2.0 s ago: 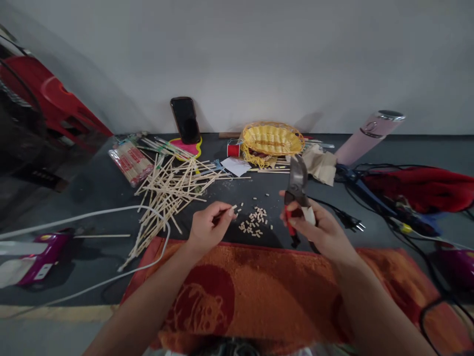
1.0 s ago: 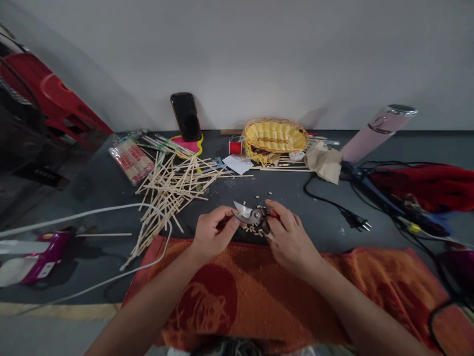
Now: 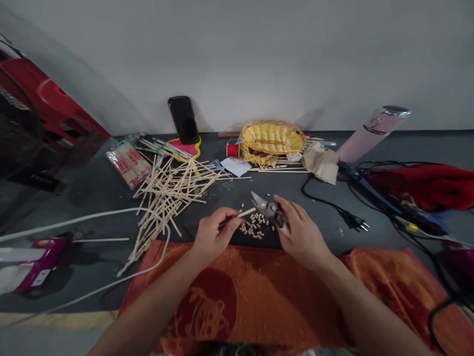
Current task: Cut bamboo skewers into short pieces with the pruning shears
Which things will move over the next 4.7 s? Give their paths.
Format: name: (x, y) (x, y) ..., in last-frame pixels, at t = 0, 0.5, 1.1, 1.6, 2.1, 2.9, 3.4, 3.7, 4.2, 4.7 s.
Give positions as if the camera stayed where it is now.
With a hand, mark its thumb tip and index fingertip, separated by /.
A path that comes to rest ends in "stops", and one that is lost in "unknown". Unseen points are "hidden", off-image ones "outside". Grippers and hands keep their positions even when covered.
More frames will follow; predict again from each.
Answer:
pruning shears with red and white handles: (275, 212) (270, 210) (270, 211) (270, 212) (270, 212) (269, 214) (269, 214) (269, 215) (269, 216) (267, 219)
bamboo skewer: (237, 216) (235, 215) (234, 217) (233, 218) (233, 218) (232, 221) (232, 220) (232, 222) (231, 222) (230, 228)
left hand: (238, 220)/(240, 219) (234, 218)/(234, 224) (237, 216)/(234, 225) (238, 218)/(236, 226) (238, 218)/(235, 225) (237, 219)/(233, 226) (238, 219)/(232, 223) (238, 221)/(232, 228) (237, 218)/(234, 226) (235, 226)/(232, 234)
right hand: (281, 225)/(273, 197) (280, 224)/(271, 199) (281, 223)/(270, 201) (279, 225)/(271, 200) (281, 224)/(270, 203) (281, 225)/(268, 204) (277, 225)/(268, 202) (280, 224)/(267, 203) (279, 225)/(267, 203) (277, 226)/(264, 207)

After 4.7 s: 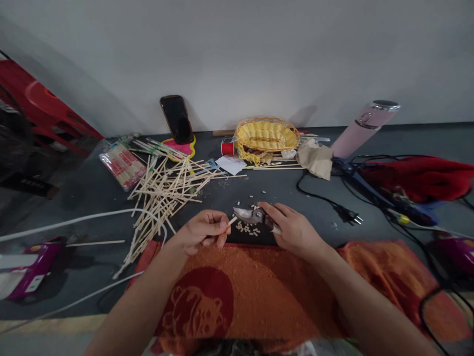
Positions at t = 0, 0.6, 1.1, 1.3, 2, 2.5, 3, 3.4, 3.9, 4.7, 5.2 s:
bamboo skewer: (225, 226) (226, 220) (225, 227) (225, 228) (225, 226) (225, 225) (226, 223) (227, 219) (225, 214) (226, 215) (226, 220)
left hand: (229, 224)/(227, 232) (232, 218)/(228, 224) (231, 223)/(225, 230) (230, 225)/(225, 230) (231, 220)/(229, 231) (232, 218)/(228, 228) (232, 217)/(227, 226) (232, 214)/(231, 224) (230, 213)/(228, 218) (232, 215)/(229, 220) (232, 219)/(229, 225)

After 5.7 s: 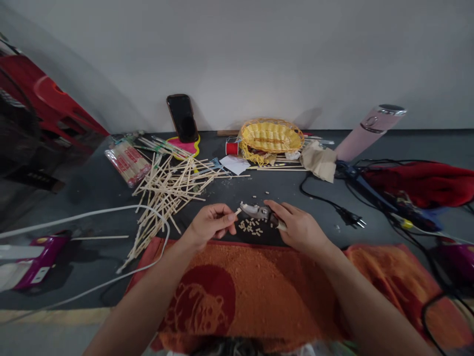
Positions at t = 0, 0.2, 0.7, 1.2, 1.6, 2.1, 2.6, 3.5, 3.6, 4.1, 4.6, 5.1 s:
pruning shears with red and white handles: (268, 214) (268, 213) (268, 215) (268, 215) (268, 216) (268, 221) (270, 218) (298, 203) stops
bamboo skewer: (230, 218) (230, 216) (228, 220) (230, 219) (228, 222) (227, 229) (227, 229) (237, 225) (239, 225) (238, 228) (229, 228) (225, 228)
left hand: (237, 215)/(232, 221) (237, 214)/(231, 219) (234, 216)/(229, 223) (236, 217)/(230, 224) (233, 219)/(229, 226) (233, 225)/(230, 234) (233, 223)/(232, 235) (242, 224)/(237, 236) (242, 224)/(239, 235) (243, 228)/(239, 238) (243, 230)/(242, 234) (247, 234)/(242, 236)
right hand: (278, 220)/(266, 203) (277, 220)/(267, 200) (277, 219)/(265, 203) (277, 221)/(265, 202) (278, 221)/(264, 204) (277, 222)/(263, 205) (279, 222)/(266, 202) (270, 220)/(263, 216) (264, 226)/(258, 224) (263, 226)/(260, 231) (259, 230)/(260, 242) (259, 232)/(258, 242)

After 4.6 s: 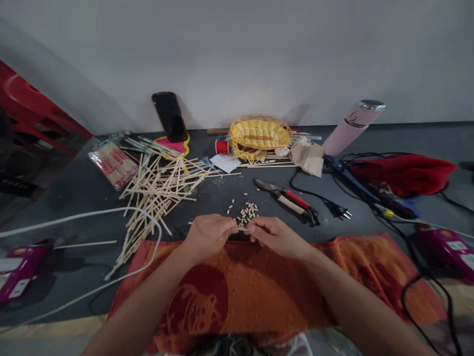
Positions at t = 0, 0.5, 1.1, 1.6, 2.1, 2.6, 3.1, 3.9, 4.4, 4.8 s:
pruning shears with red and white handles: (286, 199) (286, 199) (286, 199) (286, 199) (286, 199) (286, 199) (286, 199) (284, 192) (259, 204) (253, 206)
bamboo skewer: (220, 226) (215, 227) (207, 220) (207, 223) (208, 223) (218, 231) (218, 231) (197, 218) (205, 220) (206, 222)
short bamboo piece: hidden hidden hidden hidden hidden (246, 230) (245, 228) (216, 205) stops
left hand: (234, 228)/(234, 232) (238, 232)/(234, 233) (231, 220)/(231, 219) (225, 218)/(237, 213) (231, 222)/(235, 219) (237, 234)/(242, 233) (236, 230)/(241, 232) (215, 207)/(213, 207) (219, 208)/(217, 205) (221, 210)/(218, 209)
right hand: (249, 227)/(251, 239) (248, 229)/(248, 239) (260, 213)/(255, 211) (265, 210)/(255, 209) (258, 223)/(253, 225) (249, 229)/(246, 232) (252, 231)/(246, 234) (285, 194)/(287, 197) (269, 217)/(261, 212) (268, 220)/(257, 210)

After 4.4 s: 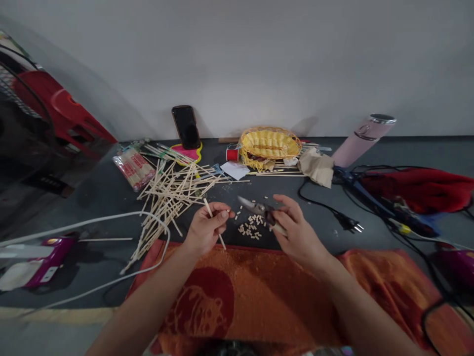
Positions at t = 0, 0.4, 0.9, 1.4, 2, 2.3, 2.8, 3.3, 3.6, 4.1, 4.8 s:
pruning shears with red and white handles: (267, 212) (260, 213) (261, 214) (260, 216) (267, 212) (261, 214) (260, 215) (260, 214) (269, 207) (288, 203) (290, 211)
bamboo skewer: (215, 223) (216, 225) (216, 224) (216, 226) (214, 222) (214, 223) (216, 225) (217, 225) (216, 225) (224, 215) (216, 205)
left hand: (228, 212)/(226, 210) (231, 214)/(228, 214) (230, 215)/(228, 213) (232, 215)/(229, 215) (229, 211)/(226, 209) (229, 212)/(226, 210) (232, 215)/(227, 213) (232, 215)/(228, 213) (232, 214)/(230, 214) (241, 221)/(241, 218) (224, 203)/(228, 197)
right hand: (276, 225)/(269, 220) (275, 227)/(265, 217) (276, 225)/(265, 219) (273, 225)/(263, 219) (269, 222)/(266, 218) (276, 224)/(267, 217) (272, 223)/(265, 218) (273, 224)/(266, 221) (279, 218)/(273, 212) (286, 212)/(286, 205) (267, 230)/(263, 226)

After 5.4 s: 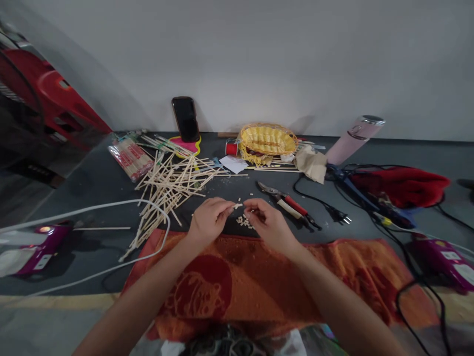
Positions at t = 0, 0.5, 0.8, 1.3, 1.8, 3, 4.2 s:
pruning shears with red and white handles: (287, 204) (287, 204) (287, 204) (287, 199) (297, 184) (249, 207) (251, 211)
left hand: (232, 210)/(238, 206) (234, 217)/(243, 213) (235, 220)/(244, 216) (232, 216)/(236, 211) (229, 213)/(233, 208) (222, 210)/(226, 213) (224, 213)/(229, 217)
right hand: (249, 213)/(244, 207) (248, 216)/(244, 217) (247, 218)/(243, 222) (284, 206)/(290, 200) (287, 192)/(288, 188) (258, 218)/(253, 211) (261, 219)/(254, 216)

